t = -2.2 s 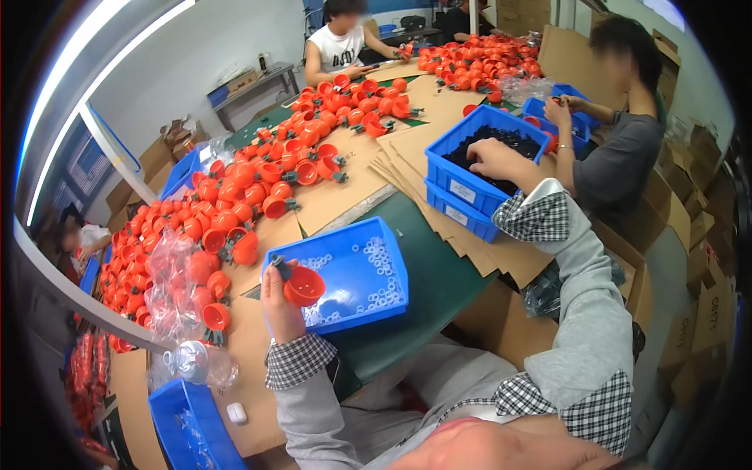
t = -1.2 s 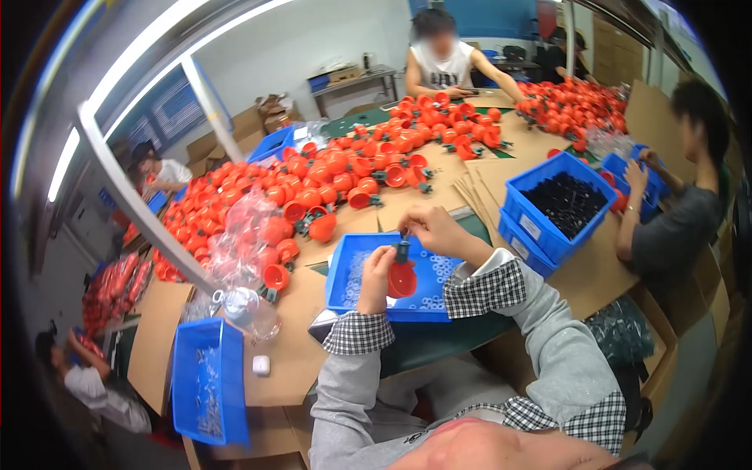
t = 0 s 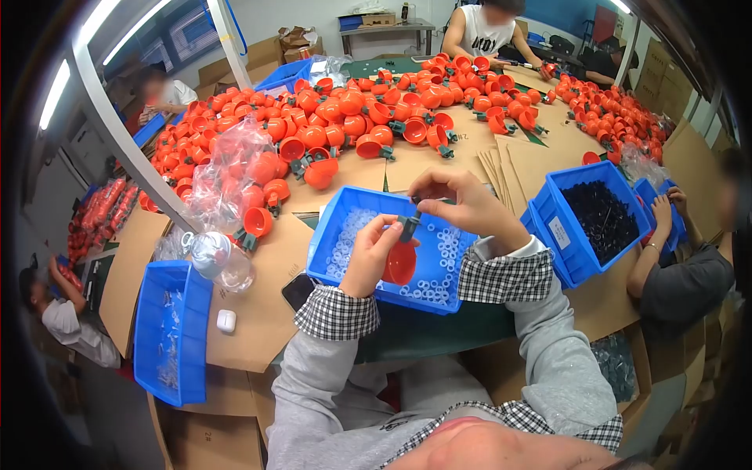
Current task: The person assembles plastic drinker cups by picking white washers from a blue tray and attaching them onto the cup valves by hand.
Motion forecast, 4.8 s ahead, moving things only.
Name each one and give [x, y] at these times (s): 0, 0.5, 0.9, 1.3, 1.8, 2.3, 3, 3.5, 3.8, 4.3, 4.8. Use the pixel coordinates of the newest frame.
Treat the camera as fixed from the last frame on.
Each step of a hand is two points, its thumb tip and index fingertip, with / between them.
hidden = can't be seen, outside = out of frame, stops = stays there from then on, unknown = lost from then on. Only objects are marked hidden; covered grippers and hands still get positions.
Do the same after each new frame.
red drinker cup with green valve: [401, 257] [395, 250] [386, 237] [379, 233] [373, 214] [373, 222] [374, 224] [376, 215] [381, 193] [376, 192] [374, 185]
small black valve part: [416, 204] [422, 210] [419, 207] [407, 204] [414, 200] [410, 202] [411, 200] [419, 191] [423, 179] [421, 186] hidden
left hand: [398, 223]/[407, 224] [403, 226]/[405, 216] [406, 229]/[399, 212] [402, 232]/[388, 209] [360, 204]/[369, 201] [344, 203]/[370, 214] [335, 202]/[368, 218] [317, 210]/[344, 203] [374, 211]/[362, 186] [365, 208]/[362, 187] [358, 215]/[352, 189]
right hand: [422, 211]/[414, 199] [430, 218]/[420, 207] [423, 217]/[419, 206] [409, 212]/[409, 206] [418, 201]/[421, 194] [411, 200]/[417, 200] [414, 197]/[419, 193] [419, 187]/[422, 188] [426, 177]/[428, 181] [419, 181]/[424, 185] [431, 171]/[437, 182]

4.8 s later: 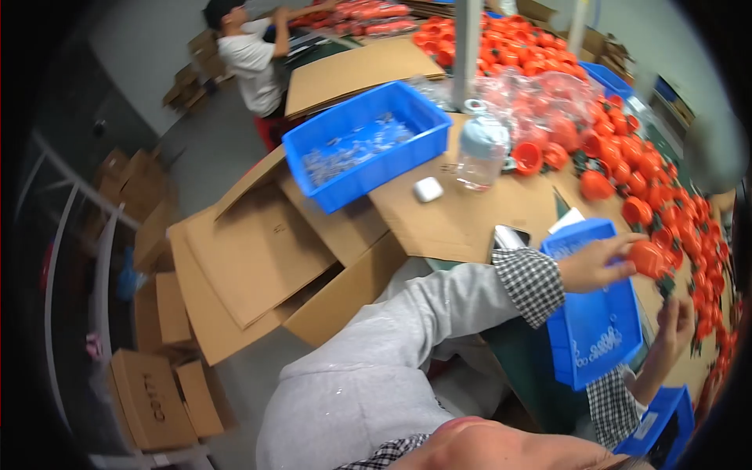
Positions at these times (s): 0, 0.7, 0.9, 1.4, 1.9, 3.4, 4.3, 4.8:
red drinker cup with green valve: [649, 260] [635, 288] [626, 289] [621, 296] [625, 292] [629, 289] [643, 278] [630, 280]
left hand: [633, 268]/[638, 243] [630, 263]/[628, 219] [630, 284]/[626, 270] [629, 274]/[621, 281] [629, 269]/[628, 268] [626, 244]/[625, 266] [631, 247]/[637, 260] [629, 247]/[628, 276]

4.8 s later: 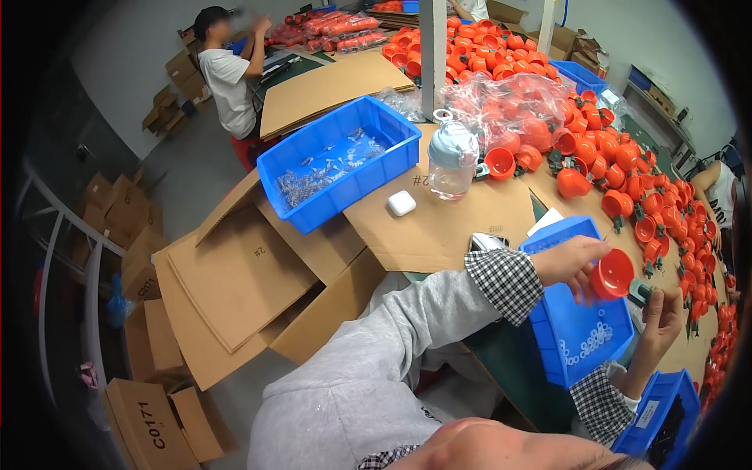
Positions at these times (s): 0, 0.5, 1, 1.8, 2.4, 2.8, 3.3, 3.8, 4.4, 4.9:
red drinker cup with green valve: [613, 275] [613, 272] [606, 281] [632, 262] [618, 242] [622, 251] [599, 280] [603, 264] [603, 249] [601, 243]
left hand: [608, 242]/[611, 271] [610, 251]/[605, 275] [608, 243]/[604, 285] [616, 249]/[625, 245] [608, 233]/[615, 230] [615, 259]/[623, 230] [614, 261]/[611, 260] [603, 230]/[602, 260] [605, 236]/[604, 233] [602, 231]/[601, 229]
right hand: [658, 290]/[654, 299] [655, 289]/[653, 299] [652, 291]/[649, 300] [666, 290]/[663, 298] [653, 277]/[652, 268] [649, 278]/[639, 285] [633, 287]/[633, 294] [640, 287]/[638, 291] [639, 281]/[631, 289] [635, 279]/[630, 288]

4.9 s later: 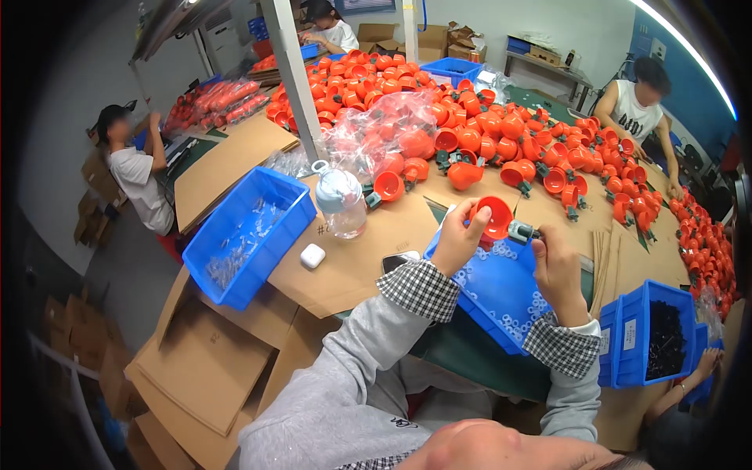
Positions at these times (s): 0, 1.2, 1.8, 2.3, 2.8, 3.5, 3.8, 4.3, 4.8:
red drinker cup with green valve: [493, 220] [499, 225] [500, 229] [559, 299] hidden hidden hidden hidden hidden
left hand: [489, 210]/[492, 207] [492, 210]/[496, 214] [489, 210]/[491, 214] [496, 213]/[505, 233] [502, 233]/[507, 240] [504, 244]/[509, 246] [502, 247]/[506, 253] [500, 253]/[497, 261] [492, 237]/[494, 246]
right hand: [539, 236]/[542, 244] [533, 241]/[526, 254] [536, 250]/[537, 255] [589, 303]/[581, 327] [728, 265]/[715, 256] [518, 294]/[518, 290] [534, 235]/[532, 233] [510, 204]/[509, 203] [483, 183]/[485, 175]

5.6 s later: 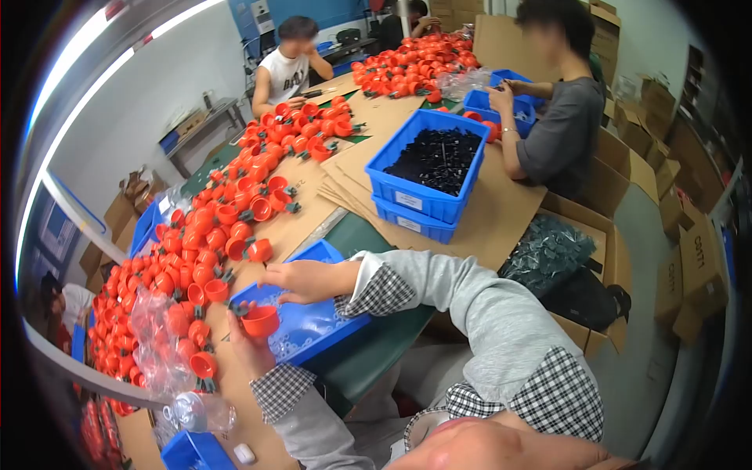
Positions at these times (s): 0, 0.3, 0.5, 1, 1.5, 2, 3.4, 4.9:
red drinker cup with green valve: [259, 320] [265, 322] [267, 322] [270, 323] [271, 331] [283, 332] [281, 327] [282, 333]
right hand: [287, 303]/[274, 296] [320, 310]/[308, 305] [325, 321]/[316, 317] [337, 324]/[329, 330] [313, 316]/[309, 315] [280, 306]/[277, 298] [281, 308]/[283, 307] [271, 302]/[274, 306]

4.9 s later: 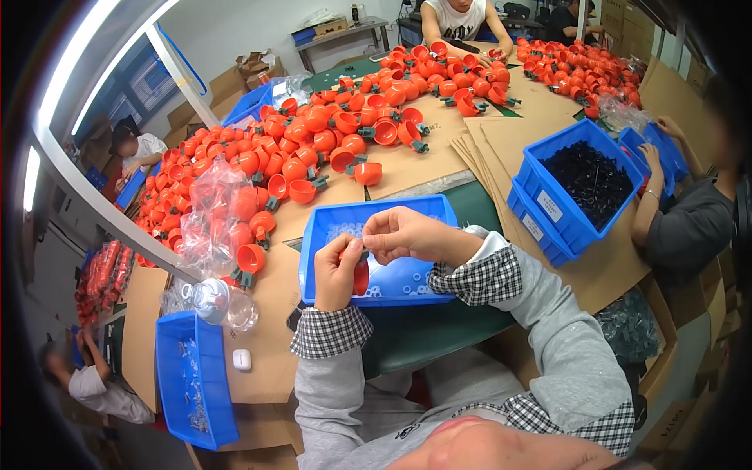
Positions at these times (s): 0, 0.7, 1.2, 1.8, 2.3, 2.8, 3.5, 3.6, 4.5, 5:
red drinker cup with green valve: [358, 274] [347, 264] [349, 267] [350, 266] [354, 268] [356, 273] [356, 270] [353, 268] stops
white washer: [363, 243] [331, 224] hidden hidden hidden hidden hidden hidden hidden hidden
small black valve part: hidden hidden hidden hidden hidden [392, 222] [357, 226] [353, 223] [374, 229] [372, 231]
left hand: [358, 240]/[364, 254] [325, 230]/[335, 226] [333, 227]/[344, 226] [336, 228]/[343, 228] [344, 229]/[350, 228] [354, 237]/[361, 229] [352, 232]/[356, 226] [347, 230]/[351, 225] [368, 241]/[364, 229] [372, 244]/[366, 230]
right hand: [368, 239]/[366, 244] [388, 197]/[390, 198] [582, 170]/[585, 159] [590, 194]/[587, 184] [591, 164]/[590, 164] [405, 212]/[395, 210] [361, 219]/[357, 219] [361, 223]/[356, 219] [382, 230]/[375, 219] [382, 235]/[375, 225]

